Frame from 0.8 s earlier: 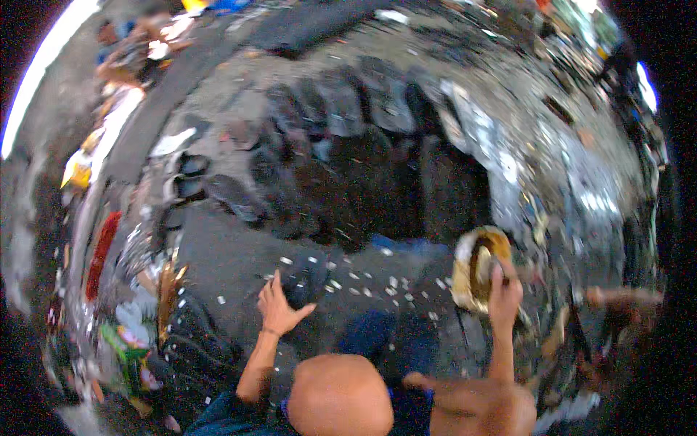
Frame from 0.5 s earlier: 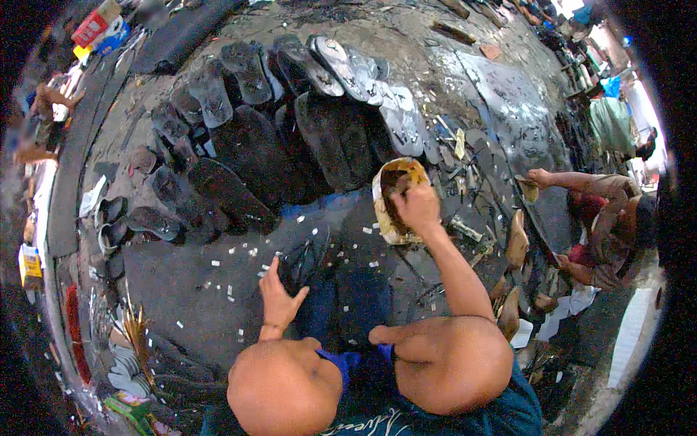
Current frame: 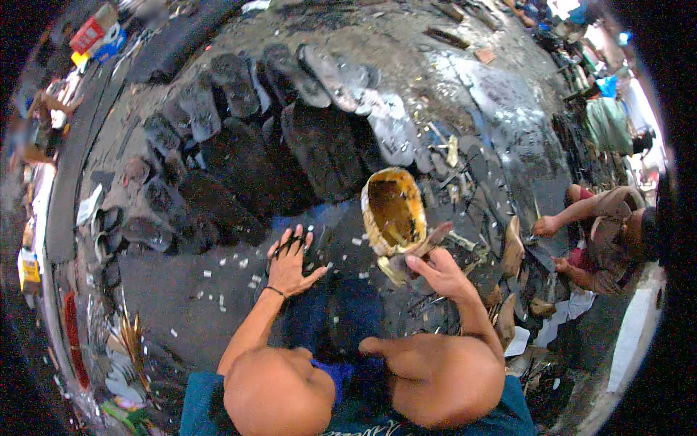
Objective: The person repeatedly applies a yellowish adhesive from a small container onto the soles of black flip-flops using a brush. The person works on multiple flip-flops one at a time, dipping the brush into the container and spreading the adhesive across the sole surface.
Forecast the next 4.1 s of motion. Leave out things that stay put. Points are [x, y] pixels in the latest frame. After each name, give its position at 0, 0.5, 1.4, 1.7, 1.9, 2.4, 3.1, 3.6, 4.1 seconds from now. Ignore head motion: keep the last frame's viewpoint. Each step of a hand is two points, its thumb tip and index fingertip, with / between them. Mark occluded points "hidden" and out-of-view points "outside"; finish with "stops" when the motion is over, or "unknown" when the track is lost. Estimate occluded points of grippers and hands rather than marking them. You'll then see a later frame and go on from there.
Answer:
wooden-handled glue brush: [419, 250] [320, 189] [315, 202] [346, 143] [296, 267] [406, 194] [307, 280] [296, 211] [296, 292]
black flip-flop: [290, 251] [308, 251] [276, 237] [291, 238] [257, 235] [254, 254] [252, 190] [288, 189] [271, 191]
left hand: [320, 266]/[311, 235] [285, 213]/[310, 209] [255, 214]/[290, 202] [265, 230]/[283, 219] [234, 211]/[265, 199] [239, 220]/[264, 214] [242, 202]/[270, 195] [264, 207]/[288, 201] [255, 213]/[280, 212]
right hand: [408, 259]/[405, 256] [329, 196]/[320, 182] [320, 215]/[313, 198] [332, 160]/[335, 149] [295, 275]/[289, 269] [396, 195]/[404, 206] [308, 292]/[283, 264] [297, 223]/[279, 195] [294, 290]/[272, 274]

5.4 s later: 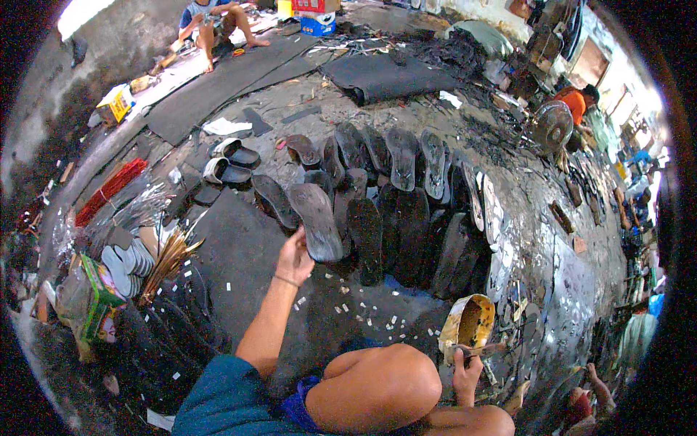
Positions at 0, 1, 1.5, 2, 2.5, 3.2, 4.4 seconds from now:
wooden-handled glue brush: [475, 351] [473, 370] [476, 349] [487, 338] [506, 318] [431, 309] [478, 347]
black flip-flop: [316, 221] [316, 210] stops
black flip-flop: hidden hidden [277, 292] [343, 331] [379, 325] [394, 286] [334, 311]
left hand: [303, 227]/[314, 223] [235, 295]/[225, 270] [279, 323]/[271, 292] [332, 358]/[338, 331] [382, 293]/[390, 290] [389, 250]/[414, 262] [312, 296]/[328, 302]
right hand: [459, 352]/[459, 350] [463, 365]/[461, 365] [473, 349]/[475, 344] [477, 344]/[487, 340] [500, 316]/[493, 306] [419, 318]/[427, 302] [473, 354]/[479, 352]

